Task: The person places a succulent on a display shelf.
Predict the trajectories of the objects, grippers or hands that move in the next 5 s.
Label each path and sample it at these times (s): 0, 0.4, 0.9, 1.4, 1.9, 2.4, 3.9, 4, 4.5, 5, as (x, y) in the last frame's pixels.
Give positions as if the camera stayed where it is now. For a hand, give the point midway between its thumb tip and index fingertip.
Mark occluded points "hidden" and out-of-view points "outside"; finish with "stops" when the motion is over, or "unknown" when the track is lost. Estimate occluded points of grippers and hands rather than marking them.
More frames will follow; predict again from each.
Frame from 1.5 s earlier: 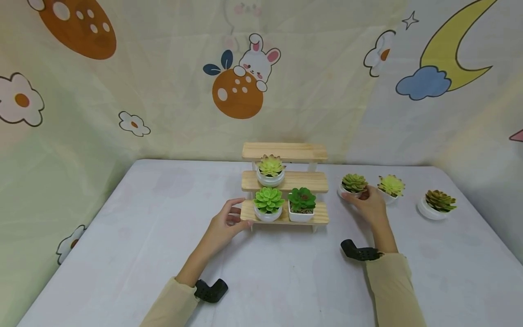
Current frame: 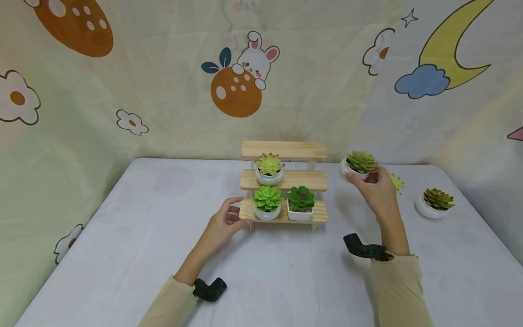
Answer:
olive-green succulent in round white pot: (358, 166) (349, 164) (331, 167) (319, 170) (313, 170) (307, 169) (301, 168) stops
right hand: (362, 169) (352, 166) (334, 169) (322, 174) (319, 173) (315, 173) (319, 170) (323, 170) (358, 165) (388, 168)

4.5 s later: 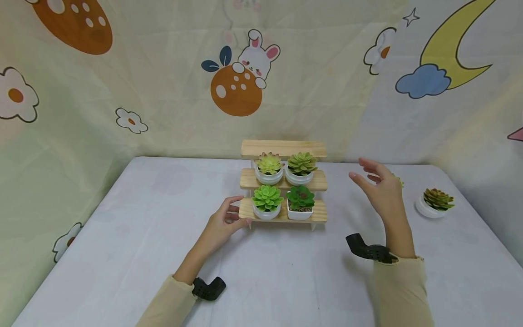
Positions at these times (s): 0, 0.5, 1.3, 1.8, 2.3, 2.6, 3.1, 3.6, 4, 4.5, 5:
pale green succulent in square white pot: (388, 187) (388, 187) (388, 187) (388, 187) (387, 188) (387, 188) (385, 188) (378, 182) (374, 171) (357, 153) (329, 133)
right hand: (358, 165) (388, 168) (399, 181) (400, 187) (396, 188) (397, 189) (396, 190) (390, 183) (383, 174) (367, 155) (338, 136)

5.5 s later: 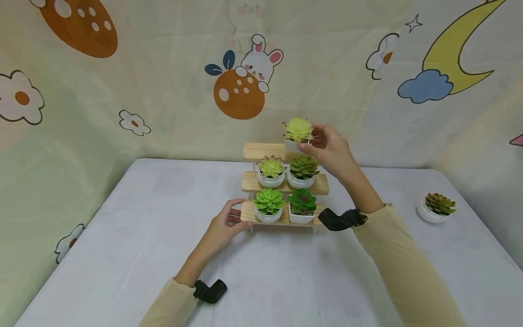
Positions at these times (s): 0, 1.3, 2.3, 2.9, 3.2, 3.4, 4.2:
pale green succulent in square white pot: (297, 134) (273, 140) stops
right hand: (307, 136) (281, 139) (341, 148) (403, 177) (420, 183) (429, 186) (454, 200)

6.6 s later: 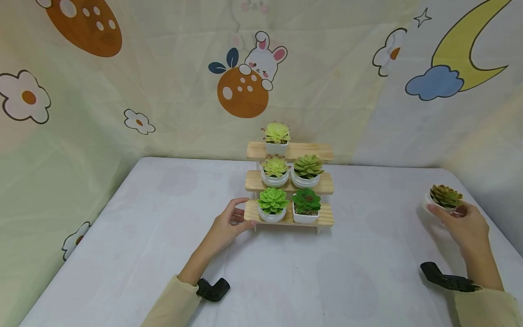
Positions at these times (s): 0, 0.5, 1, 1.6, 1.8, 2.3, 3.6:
red-tipped succulent in round white pot: (443, 200) (435, 187) (400, 162) (351, 147) (339, 145) (323, 139) (306, 139)
right hand: (451, 207) (439, 194) (405, 166) (355, 150) (343, 147) (327, 140) (315, 142)

